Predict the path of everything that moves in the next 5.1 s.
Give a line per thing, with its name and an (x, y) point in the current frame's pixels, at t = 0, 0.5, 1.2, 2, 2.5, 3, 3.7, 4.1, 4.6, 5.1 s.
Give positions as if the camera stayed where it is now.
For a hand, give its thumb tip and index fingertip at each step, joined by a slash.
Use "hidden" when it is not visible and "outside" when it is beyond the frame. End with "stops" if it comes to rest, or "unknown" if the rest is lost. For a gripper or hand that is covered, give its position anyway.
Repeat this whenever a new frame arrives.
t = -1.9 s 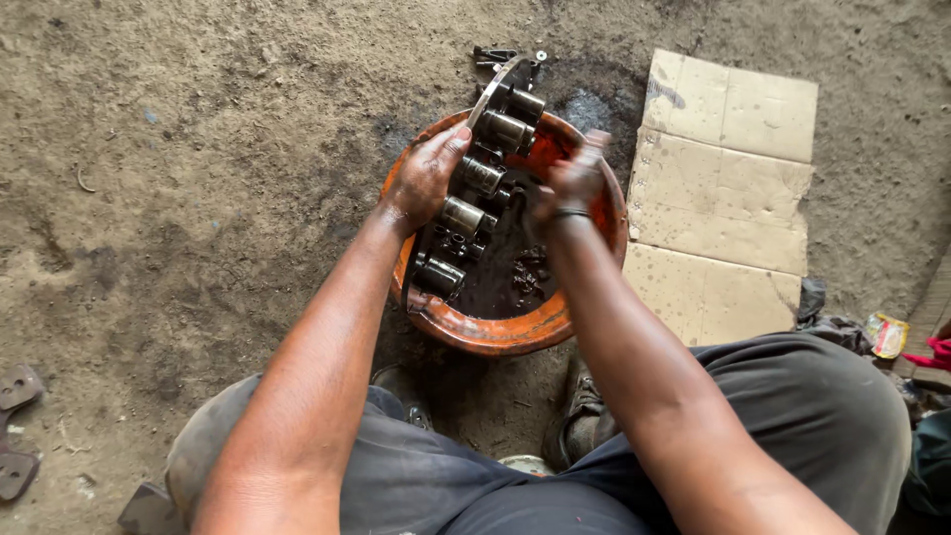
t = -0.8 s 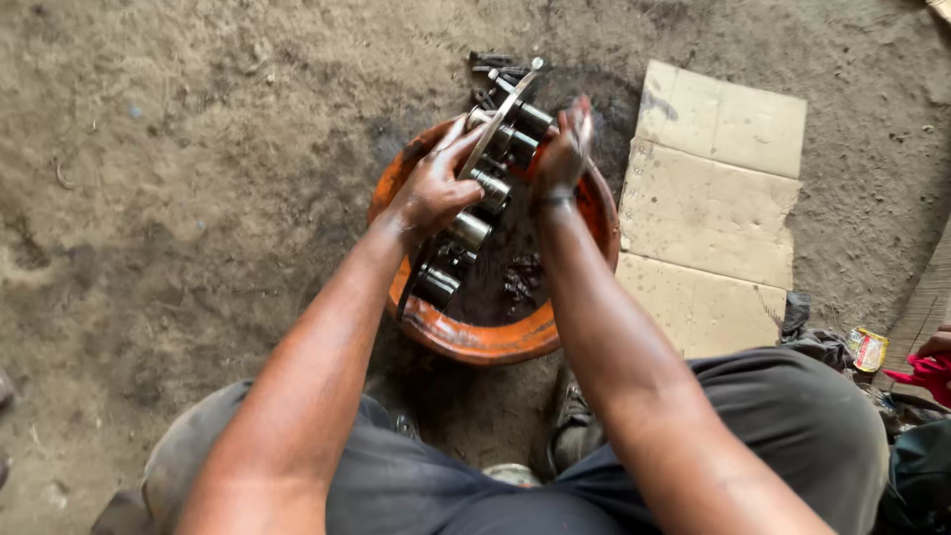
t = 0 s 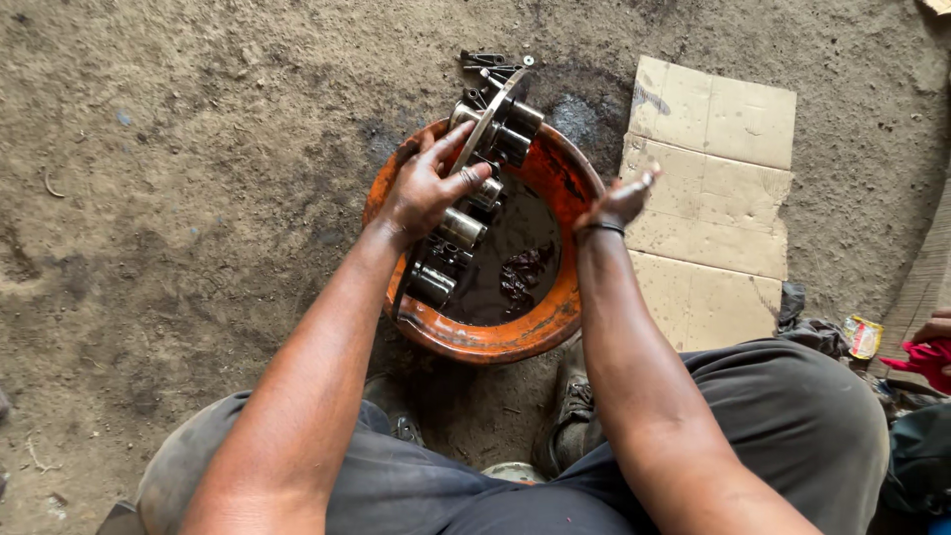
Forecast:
left hand: (486, 170)/(472, 120) (486, 170)/(480, 131) (469, 188)/(481, 136) (472, 194)/(486, 137) (472, 192)/(489, 137) (472, 190)/(489, 135) (476, 194)/(494, 141) (492, 177)/(489, 144) (497, 178)/(483, 173) (495, 172)/(482, 176)
right hand: (654, 125)/(646, 122) (513, 142)/(502, 167) (499, 162)/(488, 180) (473, 206)/(479, 196) (471, 204)/(478, 176) (480, 204)/(487, 185) (477, 213)/(477, 205) (478, 207)/(474, 191) (491, 206)/(492, 190) (525, 271)/(513, 248)

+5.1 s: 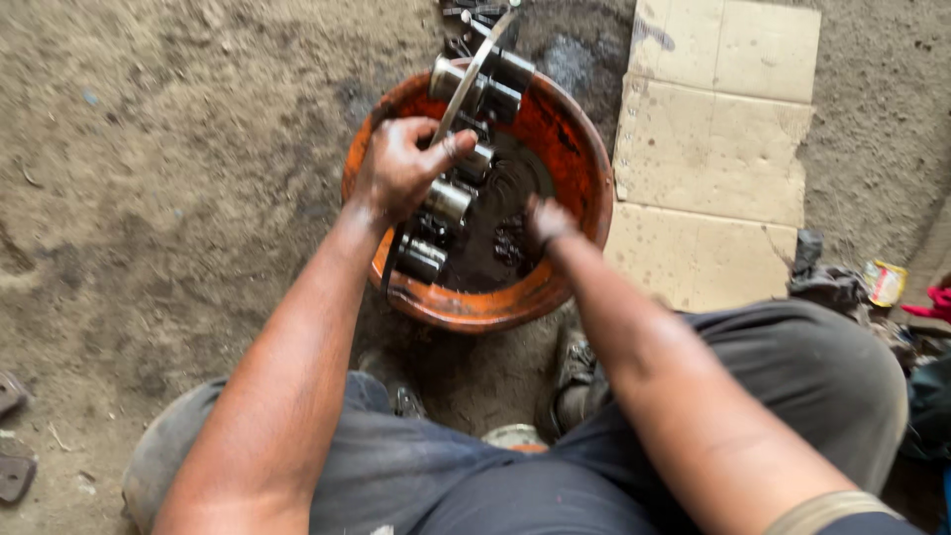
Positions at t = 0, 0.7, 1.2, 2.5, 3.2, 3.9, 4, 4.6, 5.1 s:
dark oil-soaked rag: (513, 242) (522, 233) (467, 216) (473, 223) (494, 183) (479, 197) (476, 199) (536, 143) (474, 171)
left hand: (472, 138)/(461, 143) (470, 129)/(460, 144) (466, 110)/(449, 157) (467, 114)/(450, 147) (478, 116)/(467, 142) (469, 117)/(466, 153) stops
right hand: (526, 237)/(512, 213) (511, 223)/(518, 223) (466, 181)/(470, 141) (476, 174)/(479, 143) (471, 146)/(479, 137) (465, 149)/(478, 130) (461, 157)/(475, 130) (546, 99)/(539, 96) (468, 136)/(479, 119)

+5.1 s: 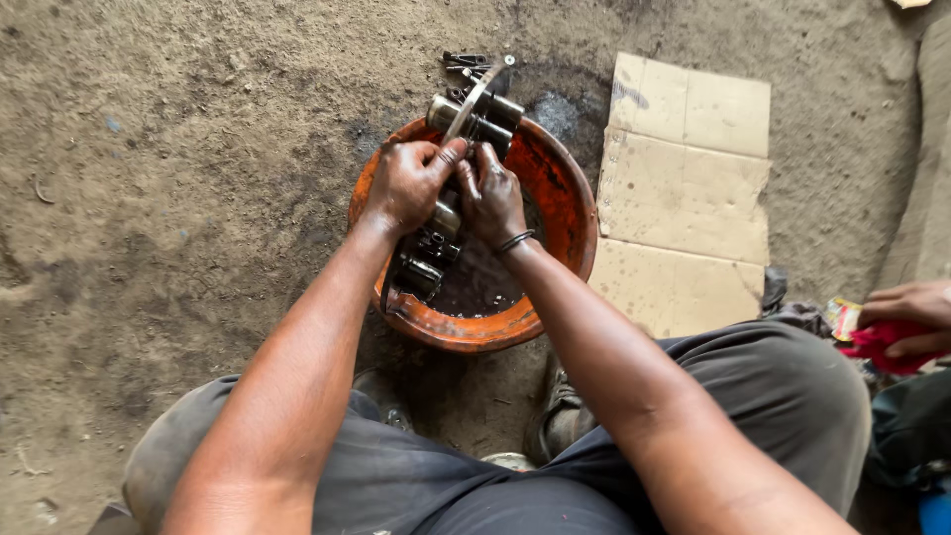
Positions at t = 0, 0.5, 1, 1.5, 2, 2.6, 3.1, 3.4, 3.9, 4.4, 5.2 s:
round metal plate with cylindrical cups: (441, 186) (442, 187) (438, 182) (436, 180) (433, 183) (428, 185) (434, 186) (439, 175) (455, 168) (451, 176) (462, 190)
dark oil-soaked rag: (470, 166) (472, 176) (470, 184) (464, 169) (465, 184) (460, 167) (498, 206) (483, 257) (482, 270) (498, 200) (467, 178)
right hand: (457, 164)/(467, 151) (468, 147)/(473, 149) (467, 155)/(480, 139) (465, 143)/(467, 140) (460, 158)/(468, 152) (453, 164)/(459, 150) (513, 197)/(508, 183) (518, 269)/(521, 258) (503, 292)/(500, 273) (505, 185)/(501, 186) (455, 184)/(457, 178)

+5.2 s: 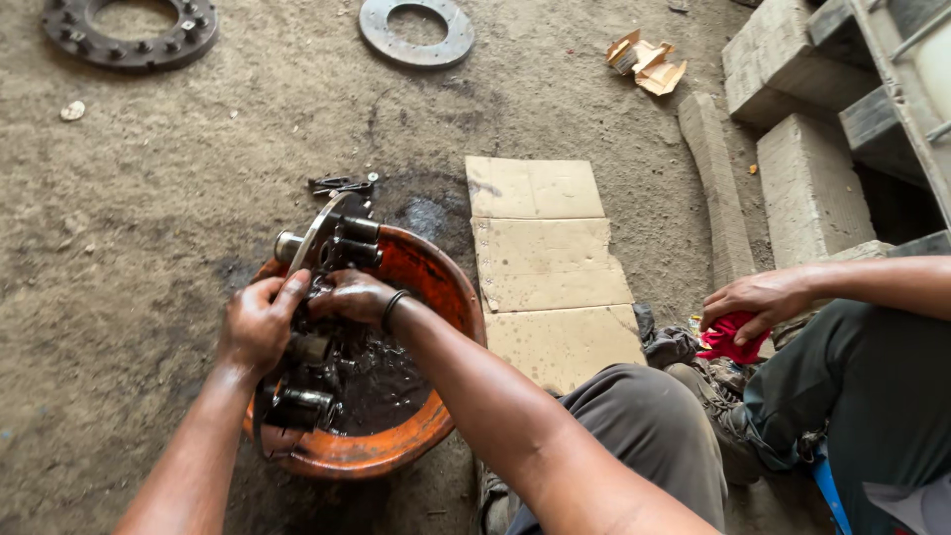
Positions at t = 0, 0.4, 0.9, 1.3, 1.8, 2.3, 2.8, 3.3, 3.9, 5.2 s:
round metal plate with cylindrical cups: (309, 315) (307, 311) (312, 311) (306, 311) (316, 303) (318, 293) (313, 299) (310, 299) (307, 300) (300, 305)
dark oil-soaked rag: (319, 297) (319, 293) (321, 291) (318, 297) (332, 291) (344, 303) (330, 289) (333, 294) (344, 284) (400, 326)
right hand: (306, 307)/(310, 298) (314, 318)/(327, 292) (313, 300)/(317, 297) (314, 318)/(314, 284) (329, 310)/(327, 281) (323, 302)/(320, 309) (327, 282)/(323, 286) (342, 313)/(336, 281) (332, 280)/(321, 272) (397, 324)/(404, 319)

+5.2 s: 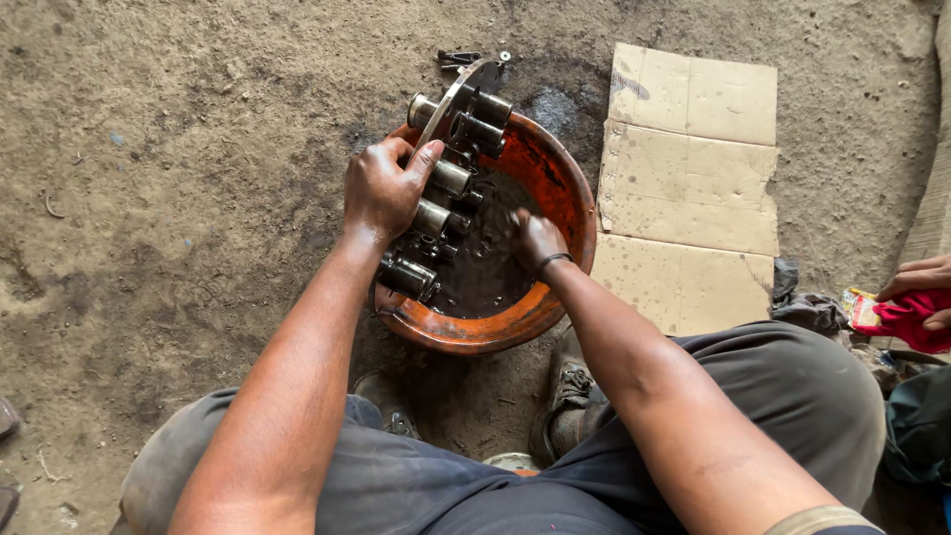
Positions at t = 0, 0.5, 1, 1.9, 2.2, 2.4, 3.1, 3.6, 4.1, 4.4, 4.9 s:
dark oil-soaked rag: (513, 232) (500, 278) (503, 274) (509, 265) (496, 192) (486, 189) (450, 200) (461, 201) (444, 206) hidden hidden
left hand: (439, 143)/(424, 165) (443, 137)/(423, 158) (439, 139)/(424, 166) (443, 132)/(425, 161) (451, 124)/(430, 150) (464, 117)/(442, 143) (466, 113)/(452, 147) (468, 120)/(451, 142) (460, 122)/(438, 135) stops
right hand: (511, 230)/(518, 226) (513, 294)/(503, 274) (514, 267)/(519, 259) (510, 241)/(517, 239) (502, 181)/(504, 181) (492, 130)/(496, 141) (438, 185)/(438, 162) (448, 206)/(452, 182) (454, 215)/(454, 177) (428, 214)/(428, 199) (435, 207)/(449, 195)

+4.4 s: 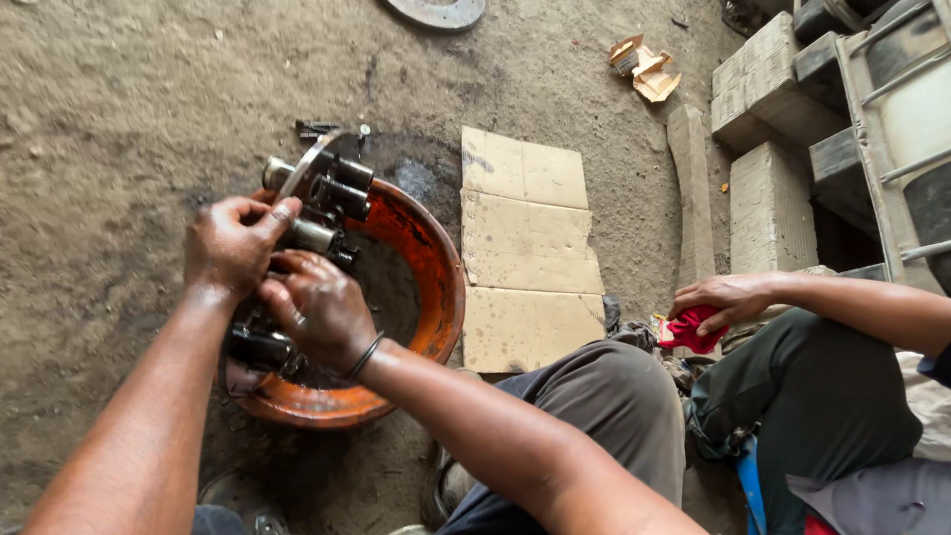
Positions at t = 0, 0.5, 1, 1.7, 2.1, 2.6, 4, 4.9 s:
round metal plate with cylindrical cups: (290, 257) (291, 255) (298, 253) (283, 252) (282, 243) (281, 245) (282, 235) (273, 239)
dark oil-soaked rag: hidden hidden hidden (297, 307) (304, 305) (301, 311) (353, 294) (373, 318)
right hand: (264, 290)/(264, 274) (275, 282)/(289, 269) (276, 290)/(292, 262) (318, 253)/(290, 262) (317, 245)/(292, 258) (312, 246)/(280, 289) (381, 273)/(380, 285) (386, 340)/(380, 322)

